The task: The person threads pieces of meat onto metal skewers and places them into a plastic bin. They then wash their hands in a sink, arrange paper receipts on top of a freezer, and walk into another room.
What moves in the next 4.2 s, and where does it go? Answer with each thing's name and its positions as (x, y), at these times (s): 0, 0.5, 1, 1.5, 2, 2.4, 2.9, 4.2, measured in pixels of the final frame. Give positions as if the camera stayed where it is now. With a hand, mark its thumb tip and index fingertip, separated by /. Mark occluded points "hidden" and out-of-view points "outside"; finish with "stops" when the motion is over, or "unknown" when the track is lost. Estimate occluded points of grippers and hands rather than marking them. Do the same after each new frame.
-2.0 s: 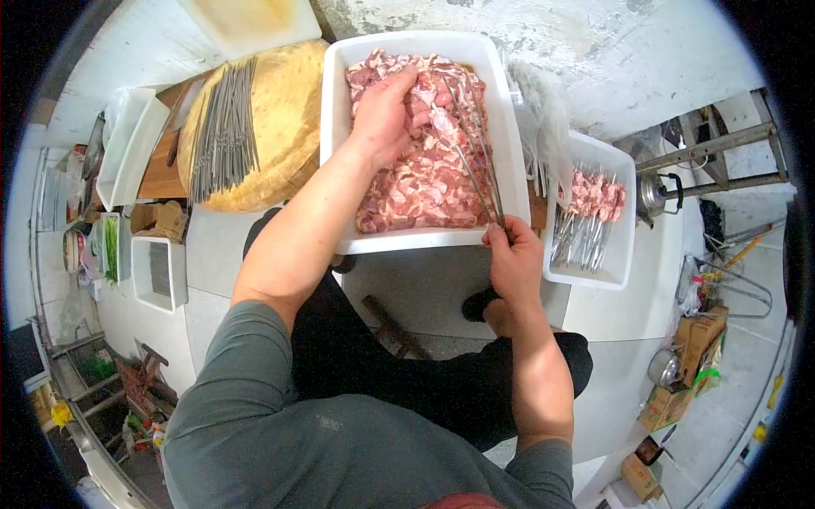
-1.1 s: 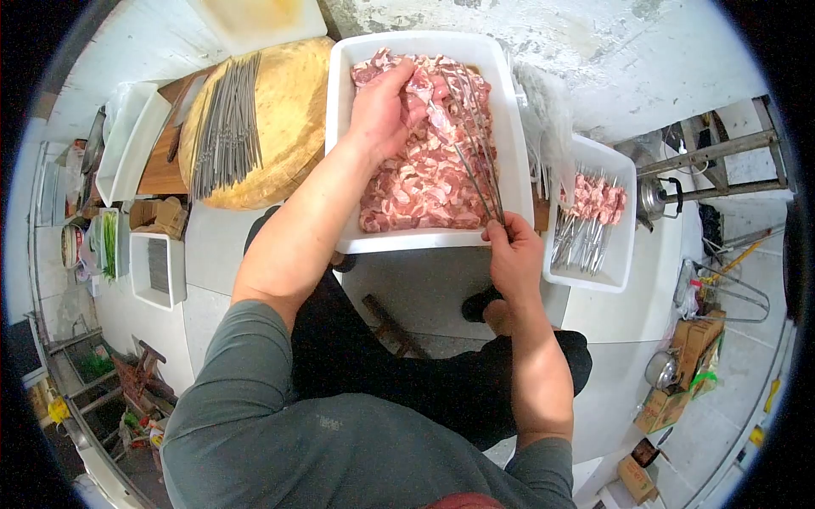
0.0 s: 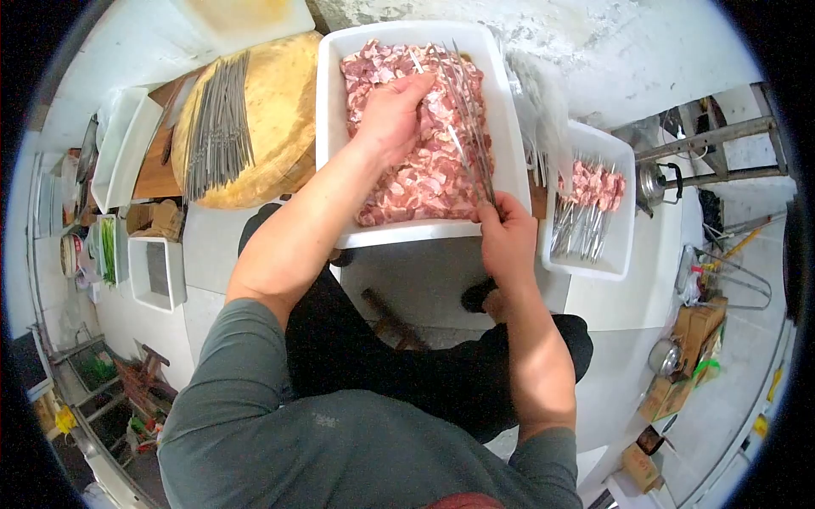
bunch of metal skewers: (474, 134) (516, 129) (535, 132) (523, 141) (502, 158) (508, 160) (507, 161) (494, 158)
metal skewer with meat: (456, 134) (496, 131) (516, 133) (505, 149) (479, 154) (484, 155) (482, 157) (474, 157)
pale pink piece of meat: (441, 107) (493, 120) (513, 123) (500, 140) (472, 142) (476, 142) (474, 142) (467, 146)
red piece of meat: hidden hidden (439, 150) (427, 103) (421, 92) (422, 87) (421, 81) (414, 78)
left hand: (424, 74)/(443, 82) (447, 176)/(440, 162) (442, 166)/(434, 163) (427, 99)/(438, 94) (423, 88)/(429, 89) (425, 87)/(430, 84) (425, 86)/(429, 81) (417, 74)/(425, 70)
right hand: (482, 203)/(477, 202) (518, 204)/(512, 205) (534, 206)/(528, 205) (531, 222)/(526, 217) (519, 225)/(517, 221) (522, 227)/(520, 222) (521, 227)/(517, 225) (516, 226)/(513, 224)

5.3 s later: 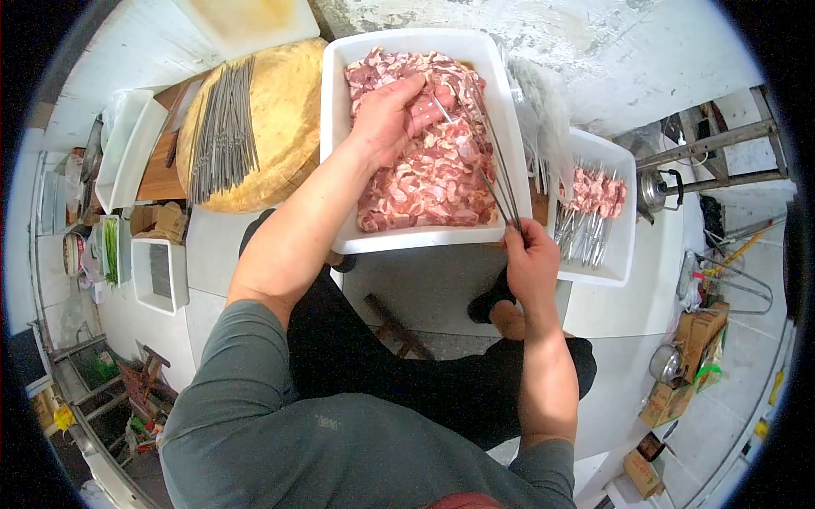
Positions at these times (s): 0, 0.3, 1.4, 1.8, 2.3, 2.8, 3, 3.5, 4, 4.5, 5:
bunch of metal skewers: (494, 163) (490, 163) (480, 151) (477, 143) (493, 141) (632, 208) (640, 217) (661, 209) (631, 164) (590, 147) (533, 155)
metal skewer with meat: (476, 163) (474, 163) (465, 152) (461, 145) (469, 142) (616, 204) (621, 216) hidden hidden hidden hidden
pale pink piece of meat: (467, 150) (466, 151) (458, 138) (454, 133) (467, 136) (616, 204) (621, 211) hidden hidden hidden hidden
red piece of meat: (427, 92) (426, 92) (434, 105) (439, 107) (453, 107) (617, 188) (623, 193) hidden hidden hidden hidden
fatty chunk of meat: hidden hidden hidden hidden hidden hidden hidden hidden hidden (455, 161) (446, 126)
left hand: (421, 80)/(433, 83) (421, 80)/(433, 84) (427, 86)/(439, 95) (427, 88)/(439, 96) (436, 92)/(448, 101) (458, 153)/(447, 143) (458, 154)/(448, 144) (439, 145)/(436, 142) (441, 168)/(447, 156) (448, 180)/(454, 163) (443, 127)/(447, 124)
right hand: (511, 228)/(509, 226) (508, 227)/(506, 224) (495, 218)/(492, 210) (487, 212)/(482, 214) (500, 211)/(497, 210) (625, 244)/(621, 245) (629, 248)/(623, 250) (644, 235)/(637, 235) (603, 220)/(589, 212) (577, 208)/(564, 203) (547, 227)/(538, 227)

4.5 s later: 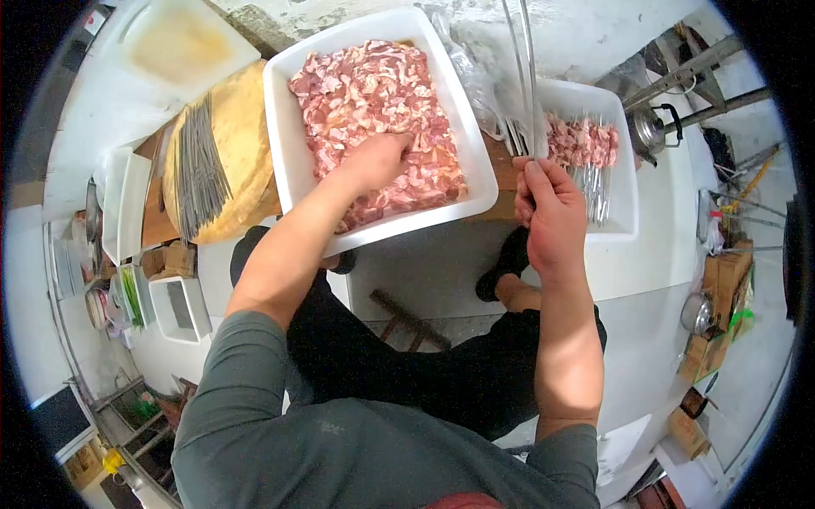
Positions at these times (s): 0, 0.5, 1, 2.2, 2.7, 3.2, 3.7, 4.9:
bunch of metal skewers: (527, 89) (472, 116) (445, 131) (430, 137) (424, 136) stops
fatty chunk of meat: (407, 144) (378, 112) (355, 96) (342, 79) (336, 76) (323, 75) (330, 76) (335, 80)
left hand: (404, 165)/(407, 145) (374, 114)/(380, 110) (359, 94)/(365, 91) (328, 78)/(338, 75) (328, 78)/(333, 75) (325, 76)/(339, 68) (330, 76)/(348, 68) (332, 72)/(345, 74)
right hand: (530, 163)/(515, 161) (505, 192)/(499, 193) (489, 196)/(490, 196) (479, 202)/(482, 203) (472, 201)/(475, 203) (468, 203)/(470, 204) (462, 200)/(466, 202) (461, 198)/(468, 200)

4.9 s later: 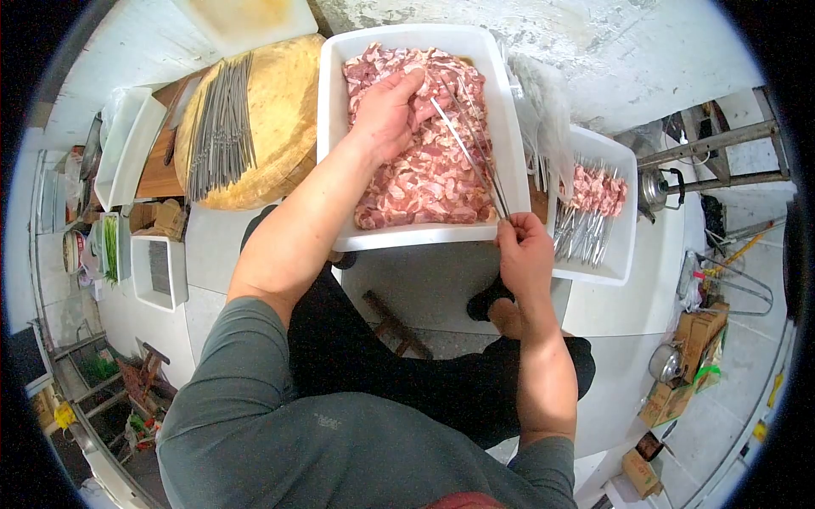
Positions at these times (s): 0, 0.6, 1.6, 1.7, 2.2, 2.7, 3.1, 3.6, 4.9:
bunch of metal skewers: (478, 153) (477, 153) (481, 137) (481, 135) (549, 133) (547, 139) (544, 139) (560, 142) (584, 154)
fatty chunk of meat: (419, 80) (423, 79) (434, 87) (440, 93) (531, 126) (529, 130) (525, 129) (544, 127) (568, 131)
left hand: (418, 71)/(430, 78) (422, 71)/(433, 84) (422, 72)/(440, 85) (433, 82)/(448, 95) (449, 156)/(445, 148) (459, 210)/(478, 194) (458, 212)/(470, 208) (474, 188)/(488, 176) (472, 189)/(486, 184)
right hand: (503, 222)/(506, 224) (502, 223)/(503, 225) (501, 209)/(500, 211) (497, 206)/(498, 208) (553, 206)/(549, 207) (551, 213)/(549, 214) (548, 208)/(544, 212) (562, 210)/(557, 214) (581, 224)/(575, 220)

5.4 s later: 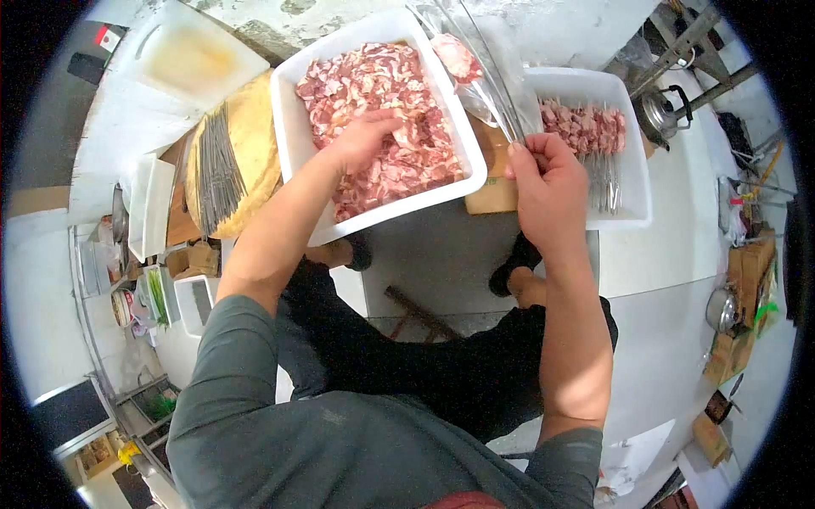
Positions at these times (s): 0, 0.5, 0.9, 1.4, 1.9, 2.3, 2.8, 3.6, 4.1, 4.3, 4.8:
bunch of metal skewers: (488, 74) (459, 74) (456, 73) (459, 72) (450, 76) (445, 76) (450, 74) (414, 100) (394, 114) stops
fatty chunk of meat: (456, 57) (435, 74) (432, 74) (436, 73) (430, 81) (425, 81) (429, 77) (391, 104) (373, 115) (371, 118) (370, 111)
streaky strip of meat: hidden hidden hidden hidden hidden hidden (382, 100) (303, 84) (306, 80) stops
left hand: (401, 119)/(405, 124) (350, 104)/(361, 108) (363, 104)/(366, 96) (376, 106)/(376, 109) (335, 89)/(345, 89) (386, 94)/(382, 97) (385, 93)/(380, 98) (306, 88)/(313, 82) (307, 86)/(314, 75) (303, 79)/(314, 68) (290, 73)/(305, 68)
right hand: (516, 147)/(516, 149) (494, 153)/(496, 154) (490, 149)/(492, 151) (493, 148)/(494, 150) (489, 154)/(491, 156) (485, 153)/(487, 154) (489, 151)/(491, 152) (461, 169)/(465, 171) (444, 171)/(451, 173) (441, 171)/(447, 175) (438, 166)/(446, 164)

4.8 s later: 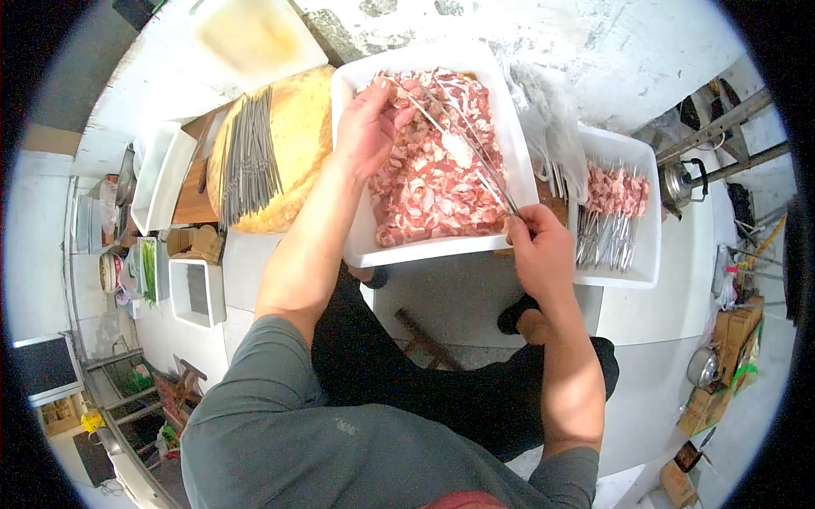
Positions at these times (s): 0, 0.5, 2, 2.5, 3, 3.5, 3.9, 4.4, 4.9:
bunch of metal skewers: (476, 153) (480, 154) (471, 156) (474, 155) (470, 151) (471, 148) (467, 144) (461, 135) (486, 129)
fatty chunk of meat: (457, 149) (462, 151) (453, 152) (456, 150) (454, 147) (453, 146) (450, 143) (447, 137) (467, 135)
streaky strip of meat: (400, 92) (397, 94) (404, 93) (409, 98) (412, 100) (411, 105) (417, 111) (424, 114) (449, 108)
left hand: (383, 84)/(398, 83) (377, 84)/(393, 79) (400, 91)/(410, 88) (396, 85)/(414, 84) (406, 90)/(420, 94) (398, 86)/(419, 90) (407, 92)/(429, 98) (421, 100)/(430, 112) (412, 98)/(434, 110)
right hand: (514, 221)/(517, 218) (516, 221)/(519, 219) (502, 222)/(503, 222) (503, 218)/(506, 218) (499, 217)/(501, 216) (504, 215)/(506, 216) (497, 212)/(498, 215) (487, 205)/(491, 205) (502, 204)/(500, 207)

